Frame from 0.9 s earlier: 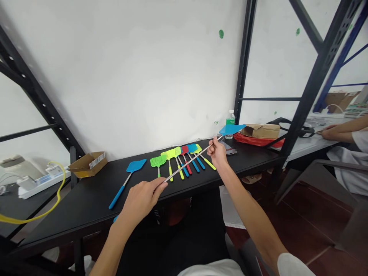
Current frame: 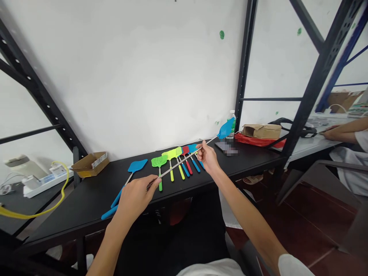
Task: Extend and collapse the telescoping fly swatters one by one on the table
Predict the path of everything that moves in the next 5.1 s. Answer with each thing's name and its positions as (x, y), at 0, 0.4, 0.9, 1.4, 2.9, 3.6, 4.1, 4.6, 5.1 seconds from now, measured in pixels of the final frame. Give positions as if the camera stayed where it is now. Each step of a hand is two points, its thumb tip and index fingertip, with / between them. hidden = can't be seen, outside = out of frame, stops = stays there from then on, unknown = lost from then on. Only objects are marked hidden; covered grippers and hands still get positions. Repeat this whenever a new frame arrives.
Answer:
blue telescoping fly swatter: (175, 166) (175, 167) (169, 164) (159, 162) (154, 161) (145, 162) (143, 162) (144, 168) (160, 168)
left hand: (160, 180)/(159, 182) (159, 181)/(159, 184) (133, 183)/(133, 182) (120, 177)/(120, 173) (110, 168)/(113, 184) (101, 173)/(101, 178) (93, 176)/(96, 176) unknown
right hand: (203, 139)/(199, 148) (209, 137)/(205, 147) (223, 134)/(218, 143) (216, 138)/(212, 144) (219, 136)/(214, 141) (216, 138)/(211, 140) (226, 136)/(218, 140) (234, 137)/(222, 138) (250, 135)/(243, 132)

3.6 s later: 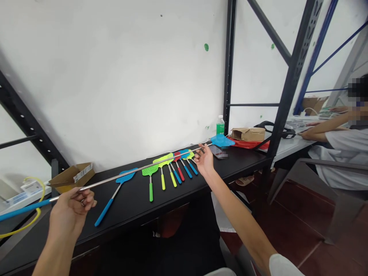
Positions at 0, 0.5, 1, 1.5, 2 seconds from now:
blue telescoping fly swatter: (133, 172) (131, 172) (132, 178) (149, 178) (167, 179)
left hand: (84, 187)/(83, 193) (74, 192)/(77, 192) unknown
right hand: (205, 143)/(201, 145) (215, 140)/(207, 145) (223, 141)/(211, 142) (237, 139)/(231, 136) (243, 140)/(238, 135)

